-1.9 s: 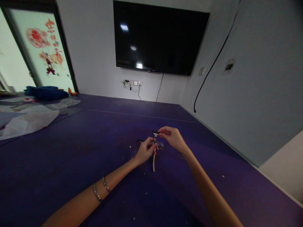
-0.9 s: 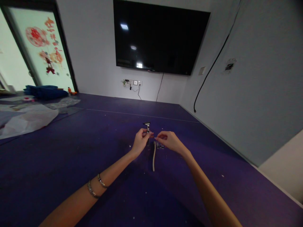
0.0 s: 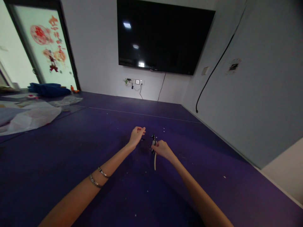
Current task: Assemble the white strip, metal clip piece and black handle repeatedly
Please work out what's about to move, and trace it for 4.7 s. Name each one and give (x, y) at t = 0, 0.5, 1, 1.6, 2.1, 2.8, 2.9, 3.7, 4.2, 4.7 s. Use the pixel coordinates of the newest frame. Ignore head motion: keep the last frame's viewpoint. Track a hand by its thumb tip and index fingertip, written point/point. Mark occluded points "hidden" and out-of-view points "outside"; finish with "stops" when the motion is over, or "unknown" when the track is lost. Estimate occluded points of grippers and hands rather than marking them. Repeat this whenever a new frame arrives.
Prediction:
black and silver razor handle: (153, 143) (152, 148) (153, 151) stops
small black razor cartridge: (143, 139) (143, 139) (142, 139) (150, 136) (156, 138) (164, 141) (163, 141) hidden hidden hidden
left hand: (145, 128)/(144, 130) (140, 134)/(140, 134) (139, 140)/(141, 139) (146, 136)/(148, 137) (152, 139)/(154, 139) (161, 150)/(162, 142) (161, 150)/(162, 142) stops
right hand: (153, 146)/(155, 152) (152, 151)/(154, 155) (164, 139)/(165, 145) (162, 137)/(160, 136) (159, 140)/(158, 139) (166, 142)/(165, 141) (166, 142)/(164, 141) (165, 144)/(163, 144) (166, 145)/(163, 144) (171, 142)/(168, 140)

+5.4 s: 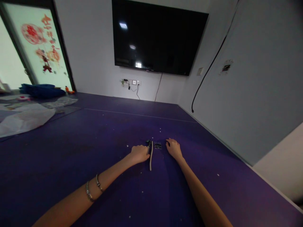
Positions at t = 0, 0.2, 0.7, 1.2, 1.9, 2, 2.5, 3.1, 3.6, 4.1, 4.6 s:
black and silver razor handle: (149, 148) (148, 148) (146, 143) (152, 144) (186, 151) (188, 152) (186, 150) (191, 158) stops
curved white strip: (151, 156) (151, 156) (151, 156) (151, 156) (151, 156) (152, 157) (151, 156) (164, 154) (191, 147) (196, 156) (196, 156)
left hand: (150, 155)/(146, 154) (150, 155)/(146, 156) (147, 149)/(144, 151) (152, 151)/(149, 152) (153, 156)/(147, 158) (154, 156)/(148, 157) (151, 155)/(148, 158) (163, 155)/(160, 155) (159, 149)/(157, 147) (157, 149)/(157, 140) (159, 149)/(161, 142)
right hand: (167, 143)/(166, 140) (168, 143)/(166, 140) (168, 143)/(166, 140) (154, 141)/(154, 140) (184, 149)/(183, 147) (186, 150)/(185, 149) (187, 151)/(185, 153) (163, 146)/(162, 145) (188, 143)/(186, 144) (193, 152)/(192, 153) (192, 148)/(191, 148)

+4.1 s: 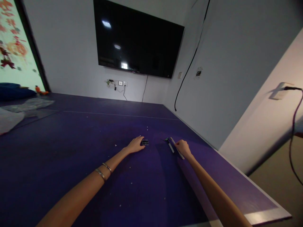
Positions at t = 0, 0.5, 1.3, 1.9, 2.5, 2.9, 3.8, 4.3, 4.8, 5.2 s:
metal clip piece (blade cartridge holder): (145, 143) (148, 142) (168, 145) (183, 145) stops
left hand: (144, 146)/(145, 138) (146, 146)/(147, 139) (157, 149)/(157, 139) (143, 150)/(143, 145) (141, 146)/(142, 143) (123, 141)/(124, 137) (112, 145)/(112, 141) stops
right hand: (176, 145)/(175, 146) (174, 141)/(174, 142) (170, 150)/(166, 142) (183, 149)/(180, 143) (177, 140)/(175, 136) (158, 144)/(157, 140) (157, 147)/(156, 144) (157, 147)/(156, 143) (170, 143)/(168, 141) (173, 149)/(172, 151)

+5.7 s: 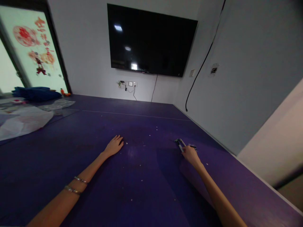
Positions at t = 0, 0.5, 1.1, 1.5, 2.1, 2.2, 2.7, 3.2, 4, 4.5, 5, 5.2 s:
black and silver razor handle: (180, 147) (169, 138) (152, 136) (142, 137) (140, 140) stops
curved white strip: (184, 144) (184, 144) (184, 144) (184, 144) (184, 144) (184, 147) (186, 149) (173, 145) (145, 142) stops
left hand: (123, 142)/(123, 138) (144, 135)/(144, 137) (156, 136)/(153, 143) (143, 136)/(141, 140) (140, 138)/(140, 138) (140, 138)/(140, 138) (140, 136)/(137, 141) (135, 136)/(135, 142) stops
right hand: (184, 153)/(182, 153) (172, 142)/(169, 144) (155, 144)/(153, 144) (172, 139)/(174, 148) (185, 145)/(187, 151) (186, 145)/(188, 151) (187, 151)/(190, 154) (172, 146)/(174, 150) (145, 140)/(148, 142) (183, 143)/(183, 140) (192, 149)/(193, 144) (190, 148)/(192, 142)

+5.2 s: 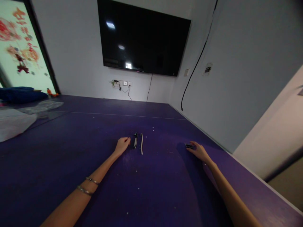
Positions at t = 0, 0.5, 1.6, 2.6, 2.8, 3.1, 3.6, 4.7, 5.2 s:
black and silver razor handle: (135, 141) (135, 141) (135, 141) (135, 141) (135, 141) (135, 141) (136, 142) (126, 142) (126, 143)
metal clip piece (blade cartridge holder): (190, 147) (156, 139) (148, 139) stops
left hand: (130, 138)/(129, 145) (130, 139)/(129, 145) (126, 136)/(127, 142) (123, 141)/(123, 137) (123, 141)/(123, 137) (126, 137)/(126, 137) (138, 138)/(136, 137) (129, 136)/(131, 139) (131, 137)/(131, 139)
right hand: (188, 148)/(189, 142) (155, 141)/(157, 135) (152, 138)/(152, 135) (165, 143)/(163, 140) stops

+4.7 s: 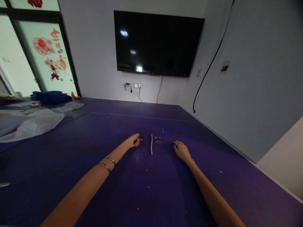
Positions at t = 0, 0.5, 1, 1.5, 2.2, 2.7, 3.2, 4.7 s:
black and silver razor handle: (137, 141) (137, 143) (142, 133) (149, 135) (151, 135) stops
curved white strip: (151, 144) (151, 144) (151, 144) (151, 144) (151, 146) (162, 127) (162, 130) (162, 131)
left hand: (139, 136)/(141, 139) (141, 136)/(141, 139) (143, 129)/(146, 130) (152, 133)/(151, 133) (154, 133)/(153, 133) (155, 135)/(152, 134) (156, 136)/(152, 136) (156, 137)/(154, 136)
right hand: (175, 146)/(173, 142) (175, 146)/(173, 142) (175, 145)/(173, 142) (175, 146)/(173, 143) (150, 145)/(153, 145) (168, 131)/(165, 130) (173, 132)/(170, 130) (173, 134)/(169, 132)

